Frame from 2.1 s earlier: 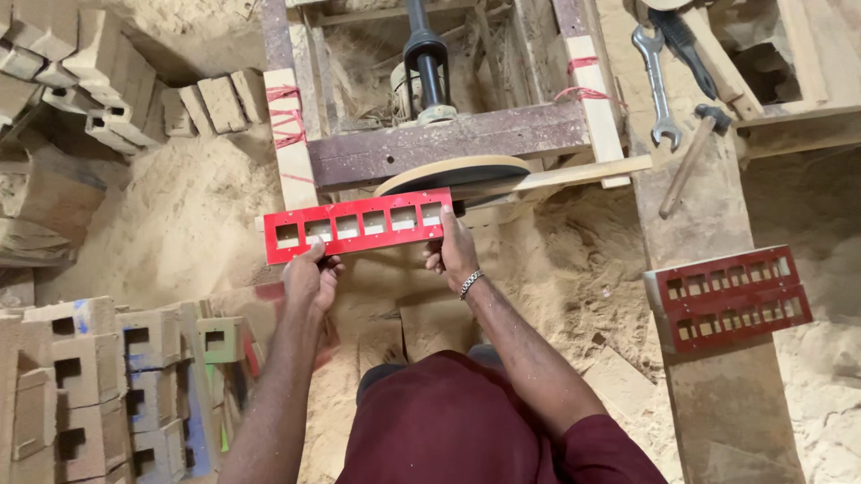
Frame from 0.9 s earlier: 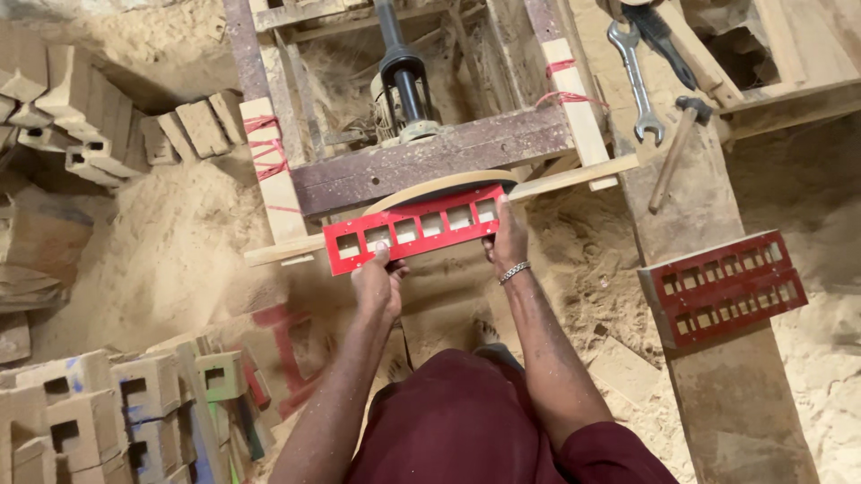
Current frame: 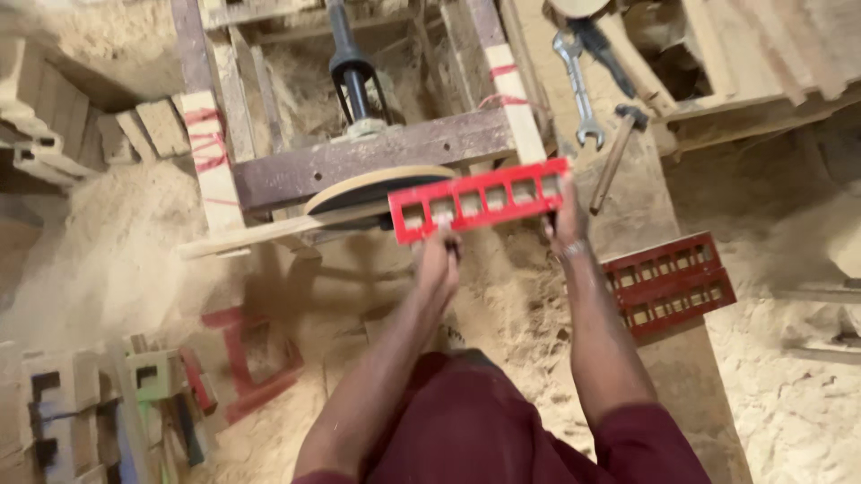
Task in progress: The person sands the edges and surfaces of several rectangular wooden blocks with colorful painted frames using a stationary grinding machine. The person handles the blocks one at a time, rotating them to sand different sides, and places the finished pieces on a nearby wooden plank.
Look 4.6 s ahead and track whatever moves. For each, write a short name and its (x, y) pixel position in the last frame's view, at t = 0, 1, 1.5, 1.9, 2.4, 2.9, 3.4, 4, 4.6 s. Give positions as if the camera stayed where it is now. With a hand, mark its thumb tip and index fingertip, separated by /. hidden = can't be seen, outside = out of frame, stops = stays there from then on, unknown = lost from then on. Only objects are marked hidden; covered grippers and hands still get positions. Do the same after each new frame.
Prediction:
bright red framed wooden block: (480, 199) (678, 390) (676, 332) (715, 317) (706, 379) (680, 354) stops
left hand: (448, 227)/(448, 228) (566, 338)/(579, 325) (596, 285)/(597, 285) (538, 316)/(528, 316) (366, 370)/(354, 370) (347, 397)/(340, 393) (345, 342)/(338, 340) (411, 343)/(400, 338) (442, 368)/(436, 348)
right hand: (572, 173)/(551, 199) (696, 461)/(675, 421) (653, 389)/(651, 375) (700, 374)/(690, 367) (646, 417)/(645, 407) (632, 382)/(630, 386) (595, 438)/(604, 449) outside outside

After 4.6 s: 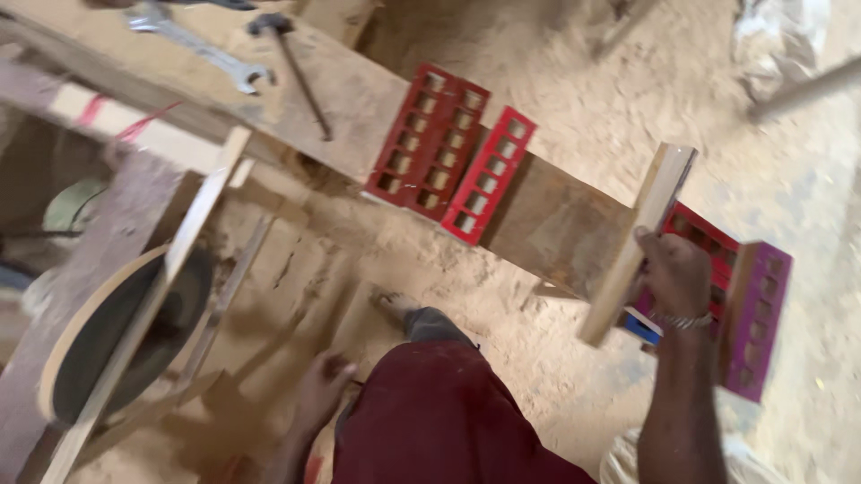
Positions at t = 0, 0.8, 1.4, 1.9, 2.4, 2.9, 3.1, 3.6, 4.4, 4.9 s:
bright red framed wooden block: (490, 176) (490, 176) (514, 162) (541, 139) stops
purple framed wooden block: (639, 242) (378, 323) (372, 344) (382, 368) (299, 437) (160, 440) (154, 443) (171, 424) (227, 301) (224, 257)
left hand: (353, 367)/(340, 353) (361, 401)/(339, 385) (368, 419)/(348, 410) (345, 472)/(327, 438) outside outside outside/(157, 475) outside/(176, 468) (218, 360)/(225, 356) (213, 321)/(231, 304)
right hand: (642, 237)/(642, 259) (513, 202)/(538, 192) (515, 179)/(519, 170) (416, 266)/(405, 275) (332, 351)/(328, 362) (192, 359)/(223, 378) (182, 360)/(208, 382) (198, 327)/(225, 347) (255, 199)/(272, 213) (255, 152)/(276, 184)

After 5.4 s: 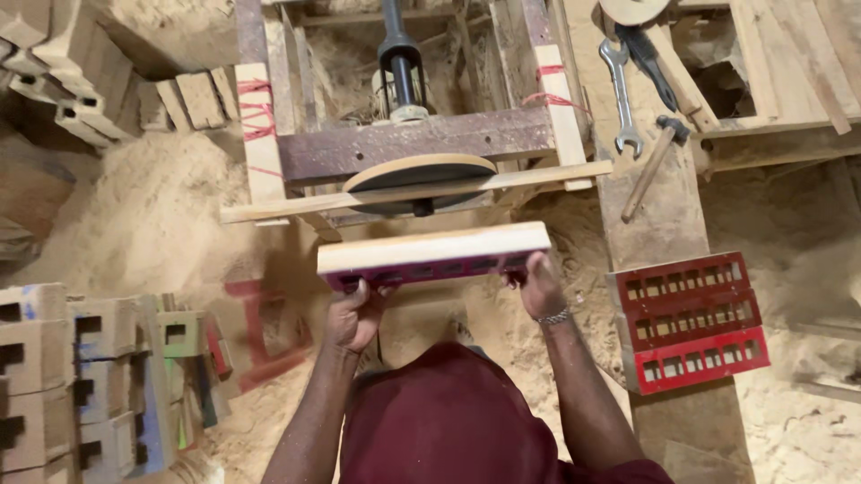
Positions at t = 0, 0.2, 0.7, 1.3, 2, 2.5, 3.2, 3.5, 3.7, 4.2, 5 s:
purple framed wooden block: (435, 258) (394, 230) (366, 215) (404, 206) (463, 201) (532, 191) (435, 311) (413, 293) (402, 280) (427, 272) (516, 260)
left hand: (363, 279)/(367, 258) (334, 247)/(338, 235) (318, 235)/(325, 231) (352, 220)/(360, 220) (415, 216)/(416, 221) (491, 206)/(485, 208) (430, 313)/(433, 287) (390, 256)/(411, 267) (379, 247)/(395, 255) (408, 241)/(420, 249) (501, 239)/(499, 232)
right hand: (540, 257)/(509, 253) (485, 216)/(469, 224) (450, 196)/(441, 218) (490, 186)/(486, 186) (549, 178)/(540, 185) (616, 164)/(600, 185) (445, 281)/(462, 261) (427, 249)/(411, 261) (411, 231)/(399, 250) (438, 226)/(427, 242) (524, 231)/(518, 245)

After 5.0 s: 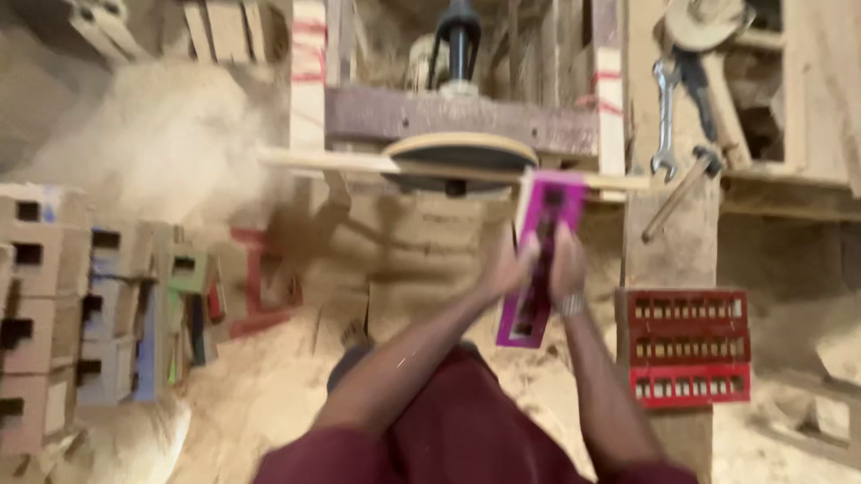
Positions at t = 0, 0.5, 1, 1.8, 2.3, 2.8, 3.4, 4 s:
purple framed wooden block: (541, 258) (449, 289) (439, 258) (500, 307) (380, 210) (349, 188) (509, 193) (576, 212)
left hand: (533, 235)/(529, 228) (431, 259)/(441, 270) (426, 224)/(432, 235) (474, 285)/(474, 270) (337, 217)/(337, 212) (310, 196)/(314, 193) (473, 202)/(462, 211) (523, 222)/(530, 220)
right hand: (554, 231)/(542, 244) (473, 245)/(459, 256) (456, 212)/(444, 233) (492, 263)/(500, 276) (472, 220)/(450, 242) (438, 189)/(421, 212) (598, 192)/(573, 207) (676, 218)/(641, 210)

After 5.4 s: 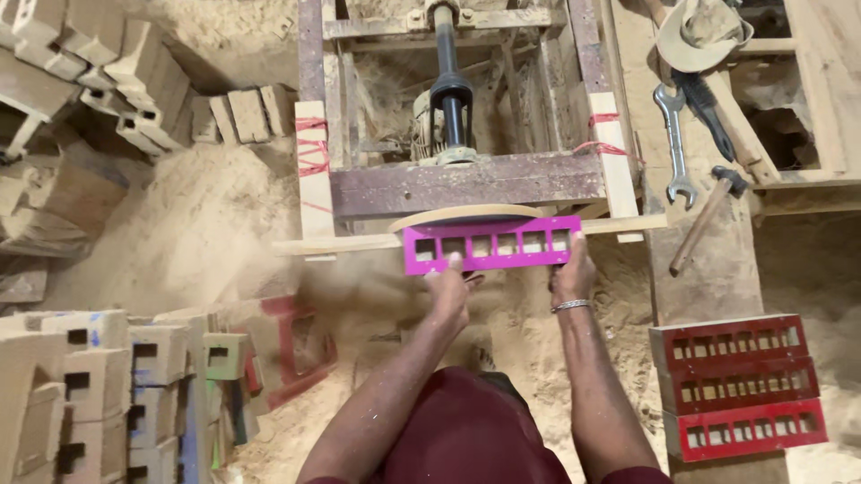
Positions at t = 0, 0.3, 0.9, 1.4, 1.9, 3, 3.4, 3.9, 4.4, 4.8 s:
purple framed wooden block: (492, 245) (555, 240) (551, 327) (482, 378) (444, 325) (517, 302) (565, 336) (440, 319) (471, 309) (514, 306)
left hand: (456, 256)/(463, 260) (519, 254)/(503, 260) (487, 350)/(457, 322) (463, 399)/(452, 342) (421, 291)/(440, 298) (499, 267)/(501, 278) (542, 344)/(541, 309) (424, 286)/(435, 294) (455, 272)/(459, 290) (495, 273)/(493, 281)
right hand: (583, 235)/(562, 248) (646, 232)/(624, 253) (585, 337)/(602, 315) (490, 377)/(510, 341) (455, 278)/(439, 285) (529, 259)/(515, 271) (582, 338)/(581, 305) (457, 271)/(445, 289) (486, 261)/(473, 279) (526, 259)/(512, 269)

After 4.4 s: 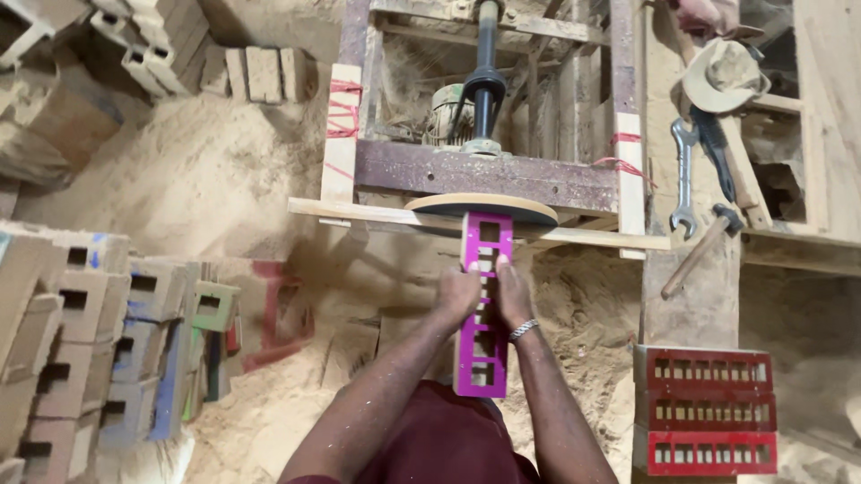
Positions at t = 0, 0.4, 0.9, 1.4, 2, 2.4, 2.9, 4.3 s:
purple framed wooden block: (483, 304) (525, 305) (528, 327) (460, 275) (475, 278) (468, 258) (432, 211) (737, 377)
left hand: (474, 265)/(473, 284) (515, 271)/(509, 280) (494, 327)/(499, 326) (400, 307)/(423, 298) (422, 293)/(429, 285) (418, 267)/(429, 270) (405, 204)/(412, 212) (489, 348)/(478, 348)
right hand: (505, 259)/(487, 276) (544, 263)/(525, 272) (492, 331)/(502, 305) (548, 318)/(519, 317) (560, 317)/(535, 305) (548, 293)/(529, 277) (510, 219)/(496, 222) (817, 415)/outside

